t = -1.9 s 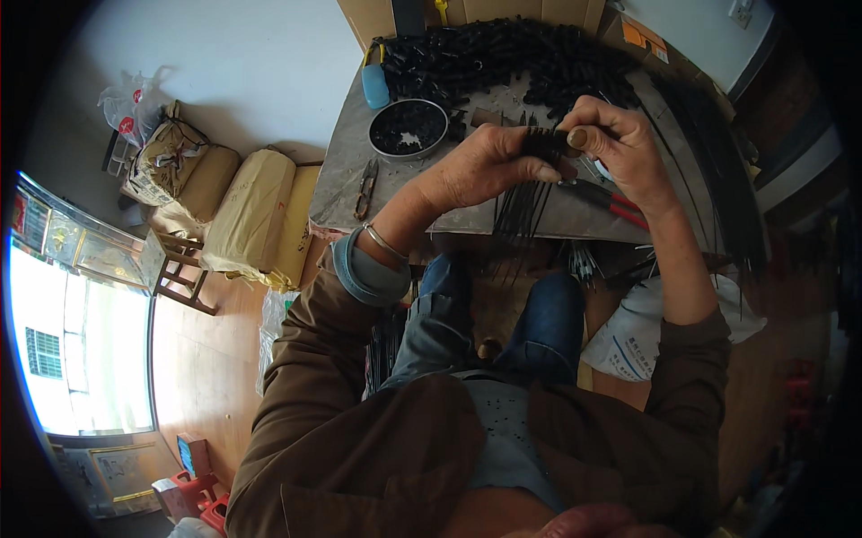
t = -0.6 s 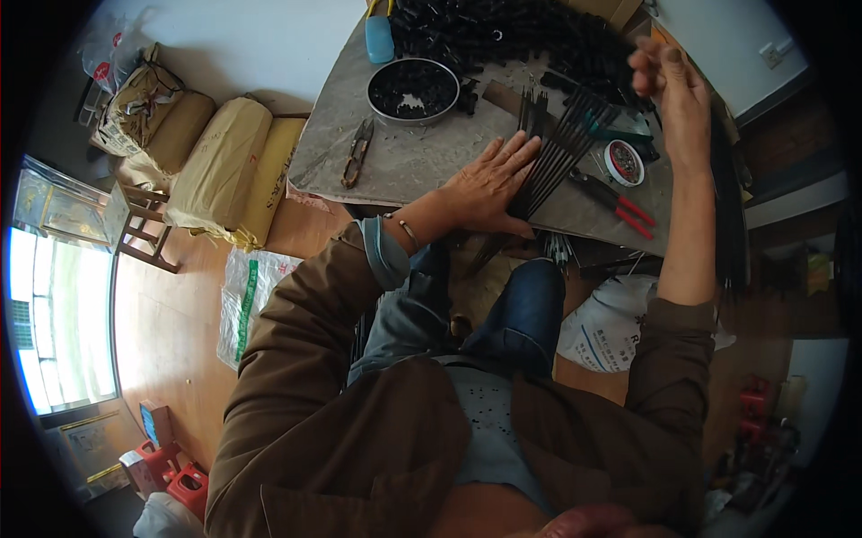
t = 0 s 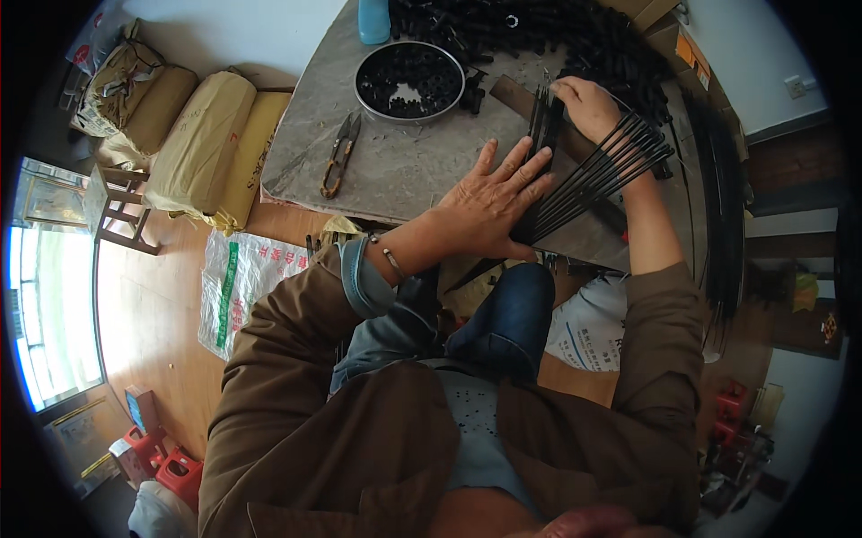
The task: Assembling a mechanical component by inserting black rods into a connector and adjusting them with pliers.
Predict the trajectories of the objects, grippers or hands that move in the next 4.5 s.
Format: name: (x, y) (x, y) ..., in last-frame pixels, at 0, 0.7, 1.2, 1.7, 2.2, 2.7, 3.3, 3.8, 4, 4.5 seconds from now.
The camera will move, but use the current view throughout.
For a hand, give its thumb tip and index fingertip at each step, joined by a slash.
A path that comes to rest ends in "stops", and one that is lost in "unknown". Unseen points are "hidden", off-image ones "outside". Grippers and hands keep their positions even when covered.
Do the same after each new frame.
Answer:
bundle of black umbrella rib rods: (545, 204) (543, 208) (543, 209) (543, 209) (543, 206) (533, 200) (511, 200) (512, 196) (514, 198) (519, 202)
left hand: (532, 257)/(552, 176) (535, 263)/(547, 176) (535, 264)/(549, 178) (536, 264)/(549, 178) (535, 261)/(547, 179) (523, 260)/(538, 175) (501, 268)/(534, 184) stops
right hand: (561, 84)/(561, 80) (552, 92)/(554, 83) (552, 87)/(555, 87) (561, 84)/(564, 84) (639, 137)/(639, 132) (646, 128)/(649, 126) (564, 112)/(561, 111) stops

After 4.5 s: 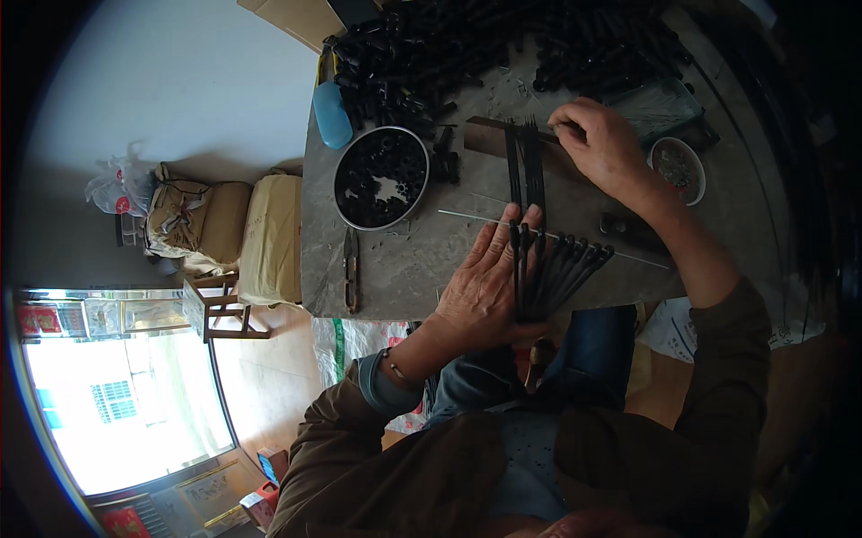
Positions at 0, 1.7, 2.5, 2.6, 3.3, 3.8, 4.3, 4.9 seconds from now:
bundle of black umbrella rib rods: (539, 256) (555, 275) (561, 277) stops
thin metal wire: (523, 129) (541, 125) (541, 120) (545, 120) (542, 120) (547, 123) (542, 123) (536, 123)
right hand: (564, 127)/(560, 121) (558, 124)/(553, 120) (547, 113)/(539, 110) (557, 114)/(545, 110) (552, 114)/(535, 108) (555, 116)/(535, 113) (550, 114)/(529, 113) (551, 115)/(527, 110)

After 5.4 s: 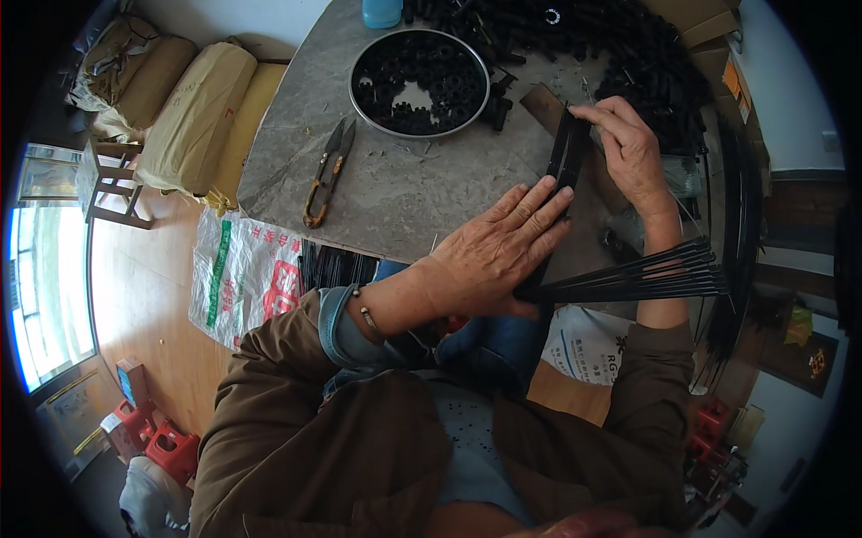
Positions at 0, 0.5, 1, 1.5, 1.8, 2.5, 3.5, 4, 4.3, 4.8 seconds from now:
left hand: (530, 312)/(570, 222) (528, 311)/(574, 225) (531, 313)/(580, 227) stops
right hand: (606, 127)/(580, 108) (611, 133)/(589, 114) (621, 140)/(611, 113) (631, 146)/(629, 139) (621, 150)/(617, 139) (607, 131)/(597, 113) (610, 128)/(598, 119) (608, 127)/(598, 118) (619, 130)/(615, 116) (614, 141)/(613, 132)

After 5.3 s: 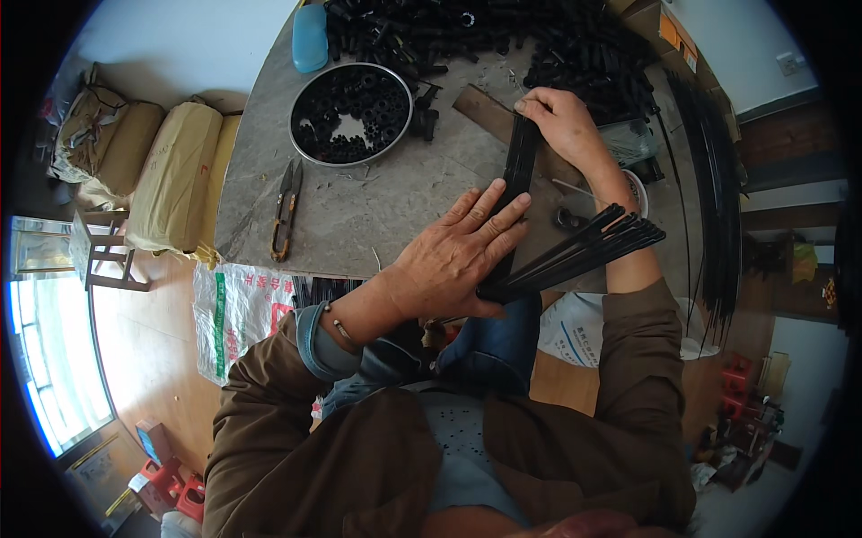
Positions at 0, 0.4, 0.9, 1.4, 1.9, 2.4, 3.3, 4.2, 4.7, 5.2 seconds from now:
left hand: (496, 312)/(524, 224) (489, 319)/(522, 234) (484, 322)/(511, 237) stops
right hand: (523, 102)/(524, 104) (568, 102)/(569, 102) (620, 144)/(624, 140) (608, 136)/(607, 130) (574, 142)/(569, 133) (572, 140)/(567, 134) (562, 132)/(556, 127) stops

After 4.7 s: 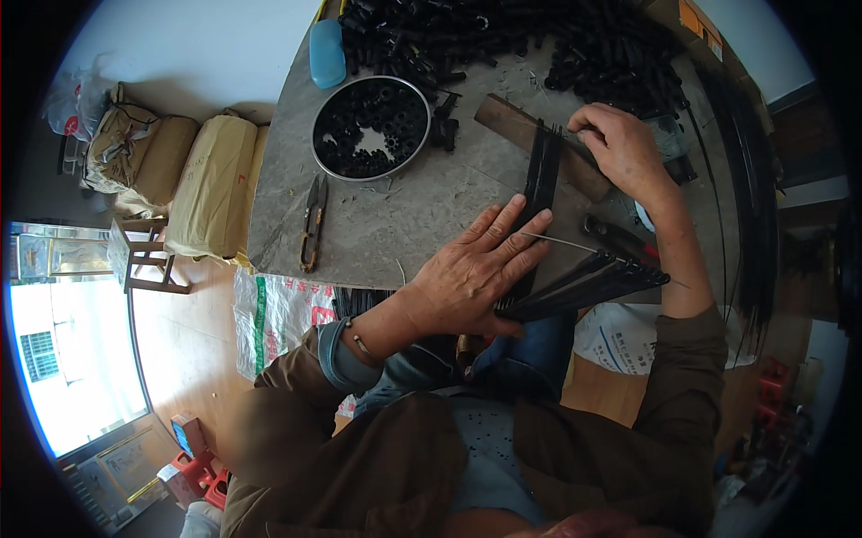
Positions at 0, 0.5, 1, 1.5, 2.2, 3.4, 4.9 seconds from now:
thin metal wire: (560, 130) (560, 130) (560, 127) (560, 122) (552, 121) (551, 122) (535, 122)
right hand: (586, 131)/(581, 125) (586, 133)/(581, 126) (586, 131)/(579, 123) (580, 123)/(566, 112) (569, 119)/(556, 112) (576, 119)/(558, 113) (549, 113)/(551, 118)

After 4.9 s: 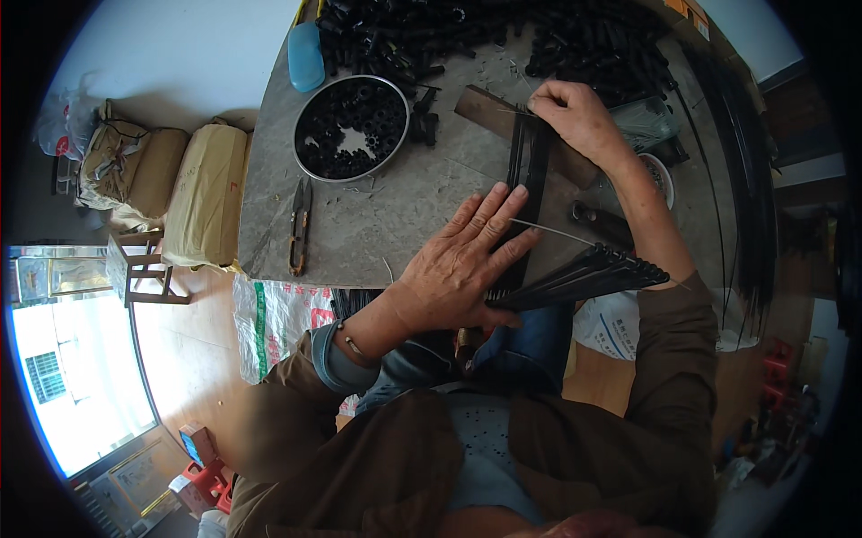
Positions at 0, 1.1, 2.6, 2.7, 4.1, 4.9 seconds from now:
bundle of black umbrella rib rods: (520, 264) (523, 270) (525, 266) (525, 266) (523, 266) (538, 237)
thin metal wire: (520, 112) (557, 122) (549, 118) (550, 118) (545, 116) (515, 135)
right hand: (533, 101)/(536, 106) (584, 118)/(577, 112) (575, 112)/(570, 108) (575, 113)/(570, 109) (565, 102)/(554, 86) (525, 194)/(508, 156)

